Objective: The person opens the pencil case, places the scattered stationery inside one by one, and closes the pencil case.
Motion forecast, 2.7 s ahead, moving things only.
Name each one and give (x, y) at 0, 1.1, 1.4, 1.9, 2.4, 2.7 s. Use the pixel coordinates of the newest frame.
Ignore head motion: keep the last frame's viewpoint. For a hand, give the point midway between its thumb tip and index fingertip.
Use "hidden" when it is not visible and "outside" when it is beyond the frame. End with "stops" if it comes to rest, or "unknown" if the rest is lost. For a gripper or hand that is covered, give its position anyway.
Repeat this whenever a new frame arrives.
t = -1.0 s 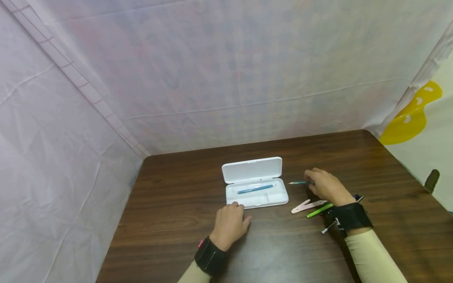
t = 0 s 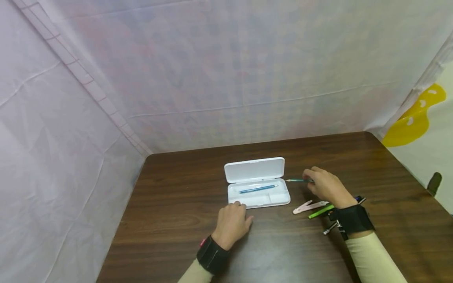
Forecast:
teal pencil with white end: (301, 180) (287, 178) (282, 178) (276, 178) (271, 178) (267, 177)
right hand: (303, 182) (288, 179) (283, 179) (279, 179) (274, 179) (269, 178)

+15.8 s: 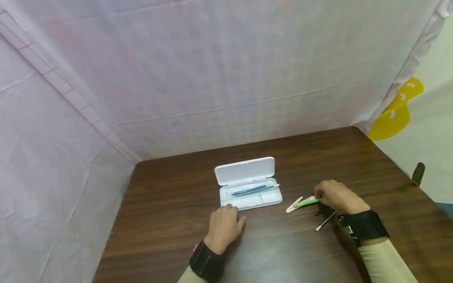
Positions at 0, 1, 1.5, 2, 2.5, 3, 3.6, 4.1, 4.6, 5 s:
lime green pen: (313, 201) (311, 201) (311, 200) (309, 200) (308, 200) (307, 199) (302, 196) (300, 195) (297, 193) (293, 191)
right hand: (317, 200) (315, 200) (314, 199) (314, 199) (313, 199) (311, 199) (307, 196) (304, 194) (301, 192) (298, 191)

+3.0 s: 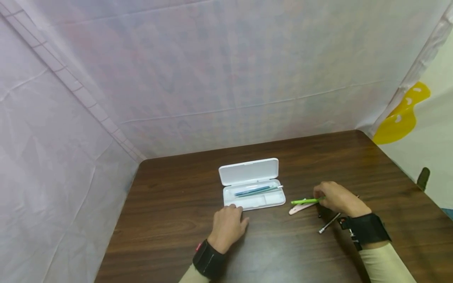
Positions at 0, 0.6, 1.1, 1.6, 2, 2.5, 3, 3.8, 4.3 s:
lime green pen: (310, 200) (306, 198) (304, 196) (301, 195) (297, 193) (293, 191) (288, 189) (281, 187) (276, 185)
right hand: (315, 201) (310, 198) (308, 196) (304, 194) (301, 192) (297, 190) (293, 189) (287, 187) (280, 184)

